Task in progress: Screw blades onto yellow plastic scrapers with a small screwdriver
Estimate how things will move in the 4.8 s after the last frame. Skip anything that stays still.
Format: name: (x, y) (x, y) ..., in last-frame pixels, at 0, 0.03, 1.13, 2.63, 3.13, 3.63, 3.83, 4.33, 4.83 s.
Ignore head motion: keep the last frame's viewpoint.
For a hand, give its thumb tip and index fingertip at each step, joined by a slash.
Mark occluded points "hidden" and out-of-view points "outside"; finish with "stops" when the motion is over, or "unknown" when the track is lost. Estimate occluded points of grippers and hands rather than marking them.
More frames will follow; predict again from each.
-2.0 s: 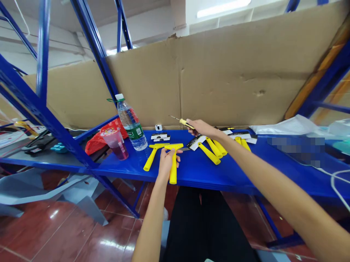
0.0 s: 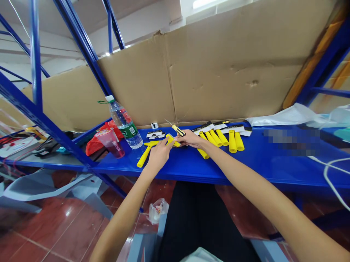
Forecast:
small yellow and black screwdriver: (177, 130) (177, 130) (183, 122) (202, 136) (210, 143) (200, 146) (199, 147) (208, 146) (220, 114)
yellow plastic scraper: (171, 140) (171, 141) (163, 150) (146, 151) stops
yellow plastic scraper: (202, 151) (202, 151) (202, 151) (194, 135) (198, 145) (196, 158) (194, 159) (186, 158) (161, 143)
black and white card sleeve: hidden hidden hidden (183, 127) (189, 136) (187, 149) (187, 149) (185, 155) (197, 115)
small yellow clamp plate: hidden hidden (173, 138) (173, 141) hidden hidden hidden hidden (165, 144)
left hand: (169, 148)/(176, 144) (169, 148)/(175, 143) (168, 141)/(169, 139) (169, 143)/(168, 139) (178, 141)/(182, 140) (188, 151)/(186, 150) (185, 148)/(185, 151) (174, 141)/(179, 146) (152, 145)/(161, 137)
right hand: (173, 142)/(178, 137) (173, 142)/(178, 137) (176, 133)/(182, 130) (196, 142)/(201, 140) (195, 151)/(201, 148) (188, 158)/(199, 156) (191, 154)/(196, 153) (196, 154)/(201, 154) (200, 119)/(209, 123)

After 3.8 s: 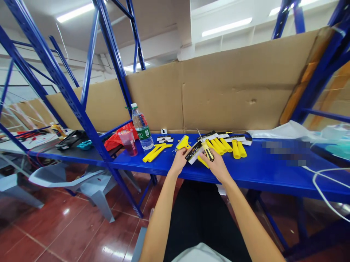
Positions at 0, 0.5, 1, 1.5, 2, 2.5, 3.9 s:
small yellow and black screwdriver: (206, 148) (213, 148) (225, 123) (186, 126) (212, 133) (209, 137) (185, 131)
yellow plastic scraper: (201, 159) (194, 158) (174, 144) (177, 147) (183, 151) (184, 152) (175, 154)
black and white card sleeve: (194, 152) (192, 157) (204, 124) (165, 137) stops
left hand: (194, 149)/(193, 153) (185, 143)/(188, 148) (168, 144)/(174, 139) (173, 142)/(177, 143) (184, 143)/(182, 140) (187, 145)/(183, 140) (180, 146)/(175, 147)
right hand: (199, 153)/(203, 154) (203, 154)/(208, 155) (208, 126)/(215, 130) (181, 127)/(186, 130) (209, 129)/(212, 136) (207, 133)/(210, 139) (183, 134)/(186, 130)

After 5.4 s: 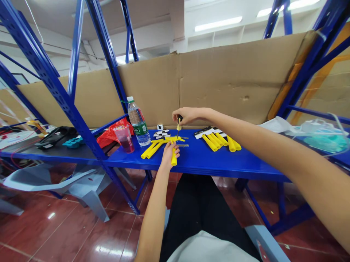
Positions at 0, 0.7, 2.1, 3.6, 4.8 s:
right hand: (178, 125)/(176, 122) (178, 125)/(177, 121) (181, 126)/(182, 125) (174, 124)/(177, 124) (174, 124)/(175, 122)

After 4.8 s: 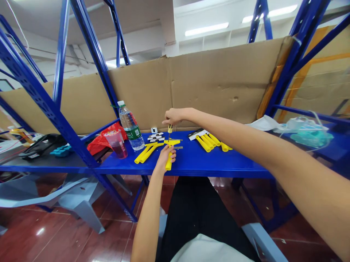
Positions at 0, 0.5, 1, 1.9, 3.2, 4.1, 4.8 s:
small yellow and black screwdriver: (170, 128) (168, 129) (171, 127) (171, 130) (169, 129) (185, 133) (183, 135)
yellow plastic scraper: (170, 154) (170, 154) (170, 153) (170, 154) (170, 154) (166, 144) (167, 144)
left hand: (176, 146)/(170, 147) (177, 145)/(170, 147) (176, 145)/(170, 147) (177, 146)/(171, 148) (176, 145)/(170, 147) (167, 149)/(167, 143) (167, 151)/(165, 144)
right hand: (166, 128)/(167, 125) (166, 127)/(165, 125) (169, 128)/(168, 126) (169, 129)/(169, 127) (166, 129)/(169, 126) (185, 129)/(187, 133) (181, 133)/(185, 134)

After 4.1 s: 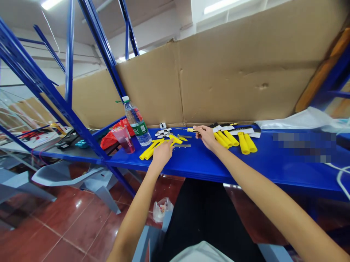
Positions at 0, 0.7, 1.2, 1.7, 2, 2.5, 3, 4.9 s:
small yellow and black screwdriver: (193, 130) (190, 132) (188, 131) (191, 130) (187, 133) (184, 121) (189, 129) hidden
yellow plastic scraper: (171, 141) (172, 142) (174, 142) (173, 141) (174, 142) (175, 140) (165, 140) (168, 149)
left hand: (172, 147)/(173, 140) (172, 148)/(171, 141) (174, 148)/(174, 139) (173, 147)/(173, 139) (174, 148)/(175, 140) (174, 146)/(174, 139) (169, 134)/(170, 135) (170, 140)/(170, 143)
right hand: (192, 126)/(196, 130) (188, 130)/(193, 131) (185, 131)/(191, 124) (187, 127)/(194, 122) (183, 131)/(187, 125) (181, 117)/(186, 113) (177, 128)/(179, 128) unknown

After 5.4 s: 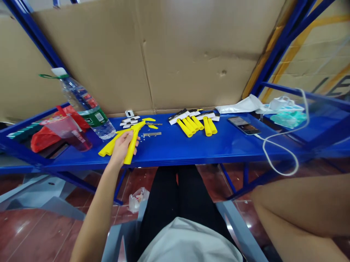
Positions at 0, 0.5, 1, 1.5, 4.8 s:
small yellow and black screwdriver: hidden (224, 73) hidden hidden (170, 114)
yellow plastic scraper: (133, 141) (134, 140) (108, 121) (118, 132) (102, 139)
yellow scraper with card sleeve: (183, 127) (183, 127) (183, 127) (183, 127) (166, 115)
left hand: (135, 131)/(135, 134) (143, 132)/(135, 125) (111, 122)/(109, 121) (118, 131)/(115, 129) (135, 104)/(131, 105)

